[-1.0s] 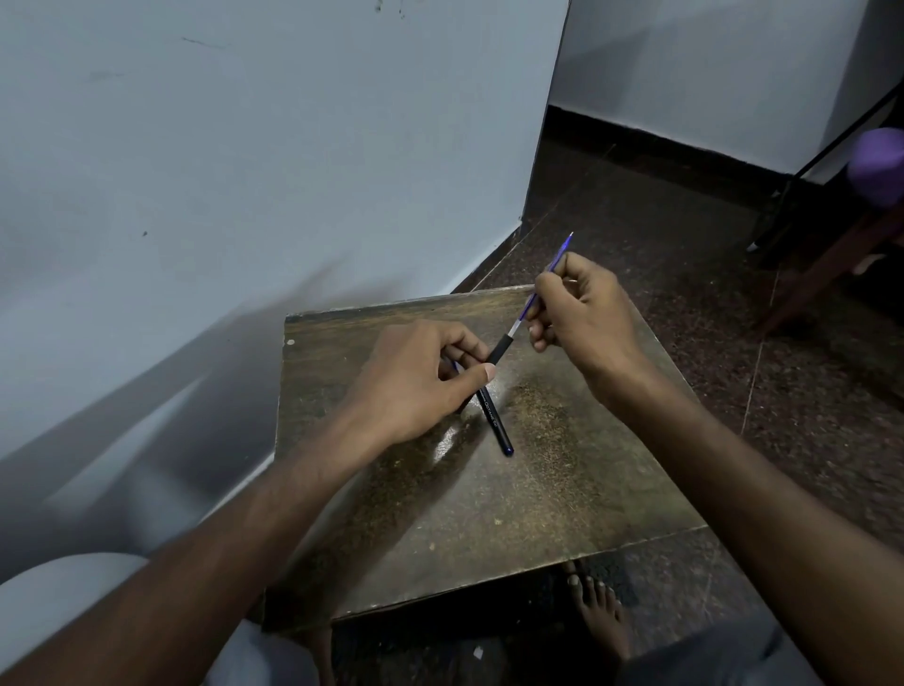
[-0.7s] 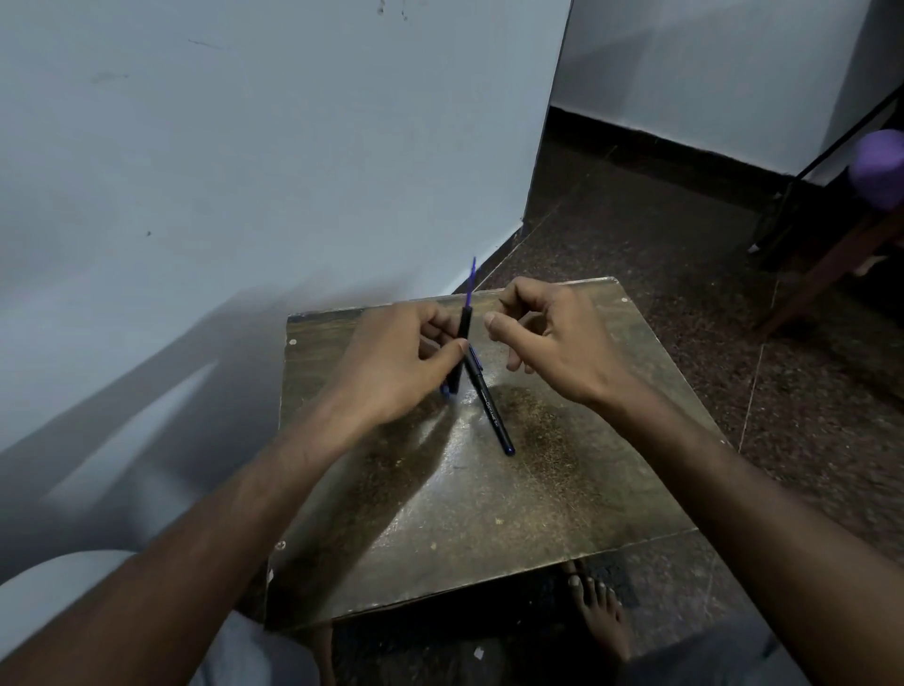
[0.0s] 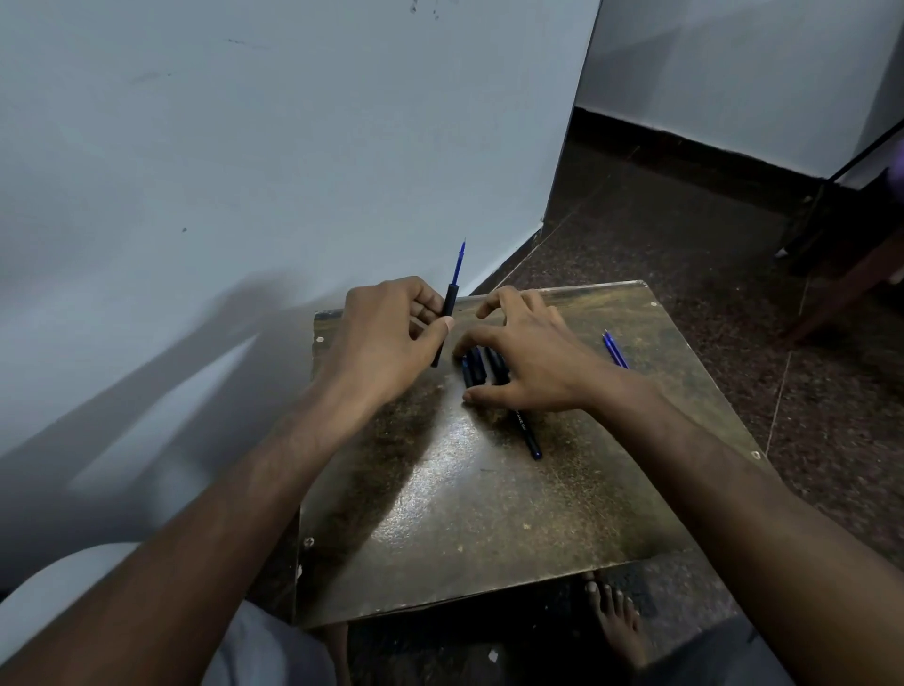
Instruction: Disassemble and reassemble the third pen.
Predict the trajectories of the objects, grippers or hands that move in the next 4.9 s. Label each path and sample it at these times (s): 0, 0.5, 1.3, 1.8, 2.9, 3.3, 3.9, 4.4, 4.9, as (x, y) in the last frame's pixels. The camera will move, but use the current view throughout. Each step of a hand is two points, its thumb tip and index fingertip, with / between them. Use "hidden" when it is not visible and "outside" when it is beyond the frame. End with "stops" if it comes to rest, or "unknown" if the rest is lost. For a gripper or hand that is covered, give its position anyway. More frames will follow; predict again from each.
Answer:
black pen barrel: (444, 325) (440, 319) (477, 351) (476, 351) (475, 370) (475, 376) stops
blue ink refill: (458, 267) (453, 261) (509, 303) (507, 307) hidden hidden hidden hidden hidden
black pen grip with blue tip: (468, 371) (461, 369) (547, 259) (531, 267) (502, 302) (501, 312) (494, 317) (496, 321) (488, 326)
left hand: (449, 321)/(443, 315) (445, 313)/(438, 308) (485, 354)/(485, 344) (485, 356)/(485, 345) (494, 350)/(497, 348) (494, 358)/(496, 353) (493, 356)/(495, 352) (497, 359)/(497, 355) (488, 357)/(480, 362)
right hand: (460, 398)/(456, 356) (452, 397)/(451, 352) (533, 269)/(556, 240) (519, 281)/(537, 252) (515, 273)/(487, 287) (511, 282)/(486, 289) (502, 294)/(489, 306) (500, 293)/(488, 305) (483, 299)/(487, 310)

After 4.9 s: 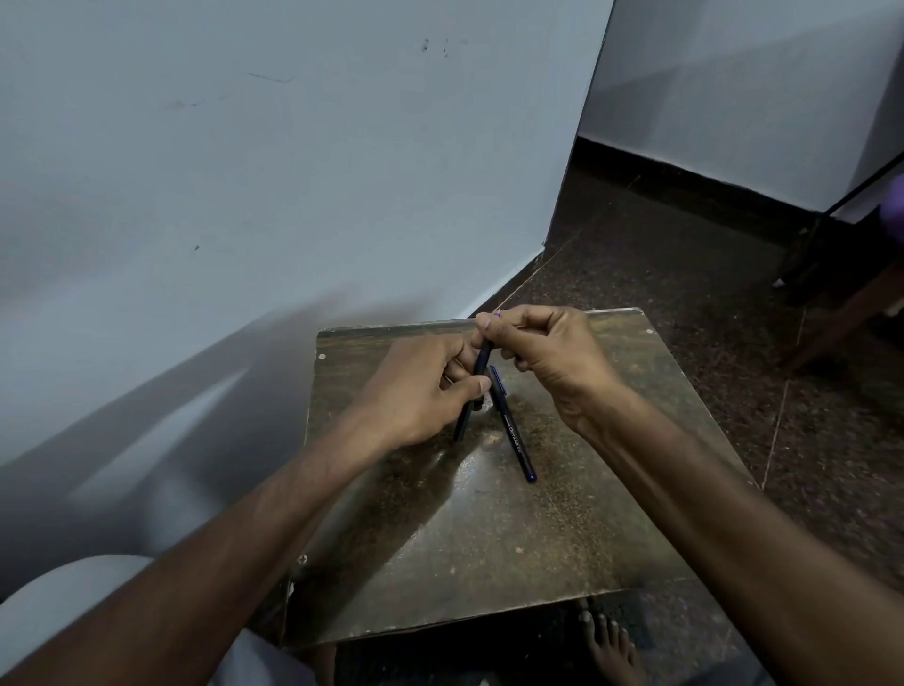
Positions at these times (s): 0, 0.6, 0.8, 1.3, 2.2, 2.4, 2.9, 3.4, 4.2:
black pen barrel: (469, 400) (419, 371) (423, 368) (455, 388) (460, 408) (460, 407) (467, 407) (476, 437) (490, 439)
black pen grip with blue tip: (486, 349) (440, 327) (445, 326) (485, 351) hidden hidden hidden hidden hidden
black pen cap: (477, 405) (475, 388) (475, 355) (525, 311) (493, 350) (491, 352) (484, 340) (468, 376) (478, 384)
blue ink refill: hidden (606, 381) (606, 381) (606, 381) (606, 381) (606, 381) (606, 381) (606, 381) (623, 408)
left hand: (486, 379)/(477, 384) (432, 363)/(424, 366) (438, 360)/(433, 361) (469, 381)/(469, 373) (485, 391)/(479, 396) (486, 393)/(480, 396) (488, 369)/(481, 374) (482, 405)/(471, 412) (501, 413)/(479, 394)
right hand: (482, 322)/(485, 333) (469, 408)/(456, 365) (467, 379)/(462, 334) (502, 330)/(525, 298) (490, 349)/(488, 337) (489, 351)/(488, 339) (496, 335)/(500, 336) (495, 408)/(512, 404) (618, 394)/(627, 407)

